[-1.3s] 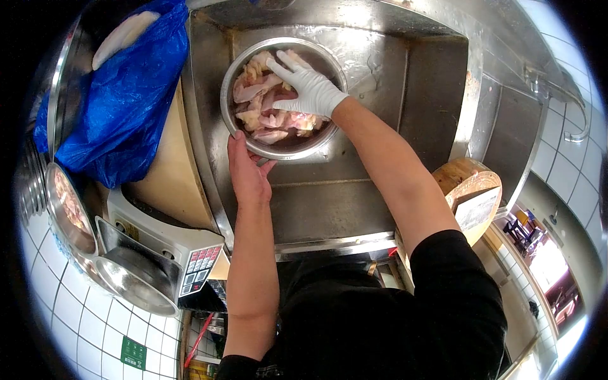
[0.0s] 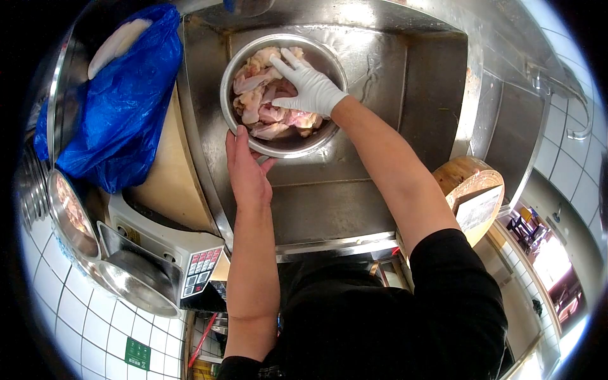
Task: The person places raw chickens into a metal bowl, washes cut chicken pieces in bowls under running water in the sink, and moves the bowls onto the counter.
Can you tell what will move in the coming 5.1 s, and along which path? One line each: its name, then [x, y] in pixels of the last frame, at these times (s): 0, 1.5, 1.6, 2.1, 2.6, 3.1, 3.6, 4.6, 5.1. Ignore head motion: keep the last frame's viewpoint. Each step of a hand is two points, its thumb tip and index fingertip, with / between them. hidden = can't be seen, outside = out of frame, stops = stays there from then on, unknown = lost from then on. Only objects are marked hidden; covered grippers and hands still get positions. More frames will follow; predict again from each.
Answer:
steel bowl of chicken pieces: [283, 96] [292, 84] [295, 83] [284, 90] [270, 101] [261, 118] [261, 118] [281, 85] [273, 81]
left hand: [240, 130]/[243, 122] [252, 106]/[257, 101] [254, 104]/[260, 99] [239, 120]/[246, 113] [240, 156]/[247, 148] [281, 256]/[290, 229] [262, 288]/[277, 262] [265, 294]/[278, 270] [264, 322]/[271, 291]
right hand: [279, 101]/[274, 56] [285, 91]/[283, 50] [285, 90]/[283, 49] [279, 94]/[273, 55] [349, 41]/[359, 25] [325, 15]/outside [312, 40]/[321, 2] [322, 105]/[323, 102] [311, 119]/[313, 108]

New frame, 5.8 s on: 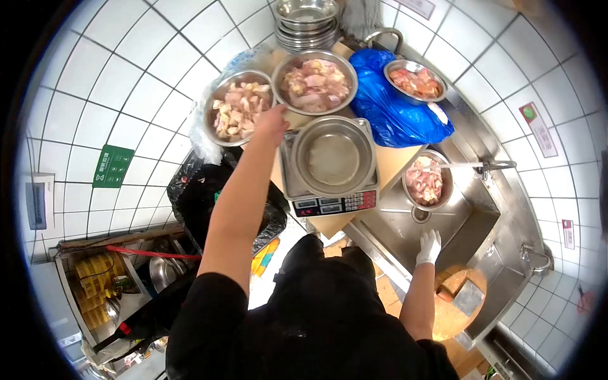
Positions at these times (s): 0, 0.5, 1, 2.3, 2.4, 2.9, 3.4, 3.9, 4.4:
steel bowl of chicken pieces: [314, 83] [318, 84] [318, 81] [438, 215] [433, 224] [425, 219] stops
left hand: [287, 110]/[286, 107] [299, 102]/[301, 102] [299, 101]/[298, 102] [406, 226]/[412, 215] [411, 233]/[416, 223] [422, 229]/[427, 218] [428, 228]/[431, 214] [434, 229]/[436, 217] [437, 230]/[442, 215]
right hand: [432, 232]/[435, 230] [415, 270]/[421, 267] [411, 277]/[416, 274] [476, 260]/[498, 247] [460, 244]/[482, 235] [440, 225]/[462, 223] [441, 221]/[462, 220] stops

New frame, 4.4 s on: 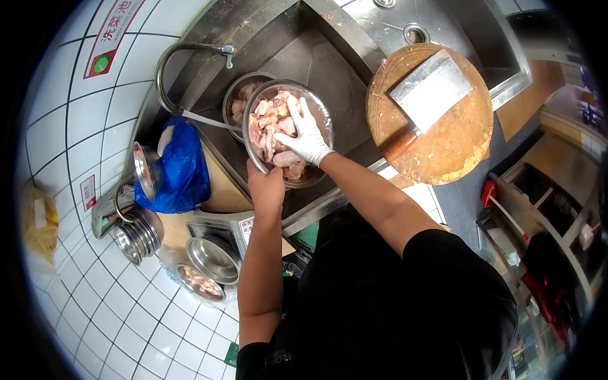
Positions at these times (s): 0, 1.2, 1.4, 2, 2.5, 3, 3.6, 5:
steel bowl of chicken pieces: [288, 133] [233, 151] [224, 148] [218, 144] [212, 145] [215, 138] [218, 136] [223, 140]
left hand: [277, 168]/[263, 150] [251, 185]/[250, 184] [240, 184]/[239, 184] [233, 179]/[233, 177] [228, 179]/[226, 170] [230, 173]/[229, 164] [236, 174]/[231, 164] [241, 176]/[238, 169]
right hand: [278, 137]/[290, 98] [230, 141]/[218, 116] [244, 109]/[251, 84] [212, 133]/[217, 109] [220, 174]/[206, 165] [204, 141]/[209, 113] [232, 155]/[229, 144] [219, 149]/[204, 128]

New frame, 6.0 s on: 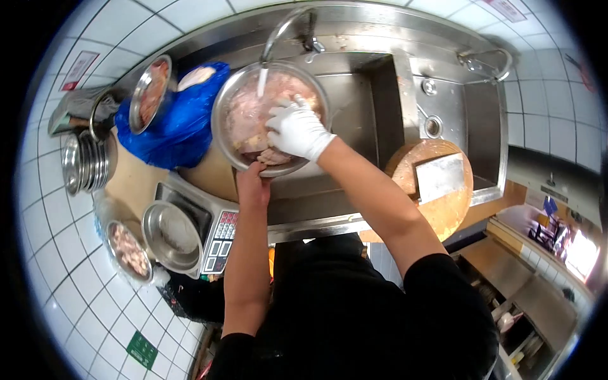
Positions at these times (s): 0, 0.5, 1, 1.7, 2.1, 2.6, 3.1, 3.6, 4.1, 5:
steel bowl of chicken pieces: [272, 118] [268, 122] [257, 119] [271, 103] [274, 97] [277, 92] [289, 96] [289, 95] [290, 95] [286, 125]
left hand: [261, 163]/[257, 153] [260, 166]/[259, 159] [256, 163]/[252, 154] [262, 150]/[249, 133] [264, 146]/[251, 126] [264, 141]/[250, 120] [272, 143]/[257, 122] [272, 141]/[256, 118] [272, 141]/[256, 117] [275, 168]/[267, 154]
right hand: [274, 133]/[273, 124] [325, 66]/[328, 61] [279, 107]/[296, 82] [263, 102]/[298, 69] [266, 97]/[303, 64] [272, 92]/[308, 59] [283, 93]/[320, 64] [283, 93]/[321, 63] [284, 93]/[322, 64] [339, 73]/[342, 58]

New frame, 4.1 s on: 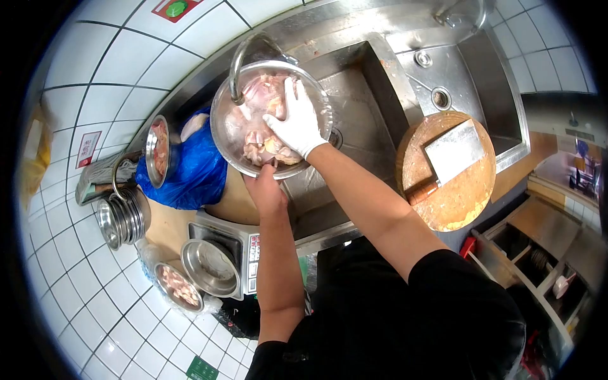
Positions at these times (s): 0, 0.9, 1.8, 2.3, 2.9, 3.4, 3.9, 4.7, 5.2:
steel bowl of chicken pieces: [272, 120] [289, 143] [292, 144] [307, 143] [363, 160] [368, 156] [373, 142] stops
left hand: [271, 165]/[252, 147] [288, 186]/[278, 175] [288, 183]/[282, 174] [295, 182]/[289, 171] [333, 175]/[334, 169] [344, 169]/[327, 164] [252, 290]/[250, 277] [199, 296]/[198, 294] [204, 308]/[203, 304]
right hand: [268, 119]/[293, 79] [311, 82]/[309, 66] [282, 71]/[287, 70] [285, 64]/[287, 61] [286, 64]/[293, 64] [283, 66]/[288, 63] [289, 83]/[296, 61] [347, 202]/[357, 175] [324, 233]/[329, 207]

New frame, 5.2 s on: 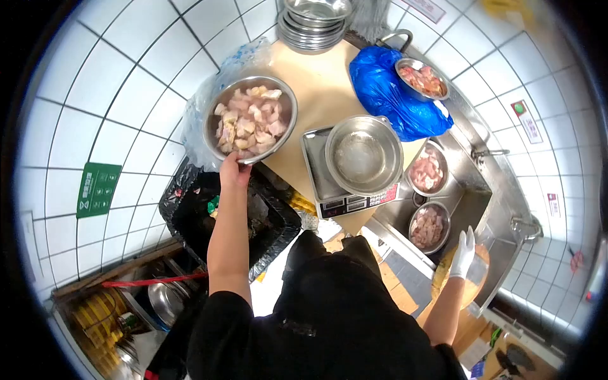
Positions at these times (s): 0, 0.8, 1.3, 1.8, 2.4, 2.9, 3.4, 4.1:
steel bowl of pale chicken chunks: [250, 120] [346, 148] [470, 216] [496, 212] [501, 212] stops
left hand: [238, 153]/[239, 150] [310, 213]/[304, 185] [441, 232]/[439, 212] [482, 217]/[482, 209] [492, 213]/[492, 212] [497, 209]/[491, 208] [494, 207]/[492, 208] [470, 237]/[467, 227]
right hand: [463, 234]/[470, 228] [452, 230]/[448, 200] [477, 248]/[480, 235] [496, 240]/[497, 233] [501, 235]/[501, 230] [504, 234]/[502, 231] [508, 234]/[504, 233] [512, 237]/[516, 235]

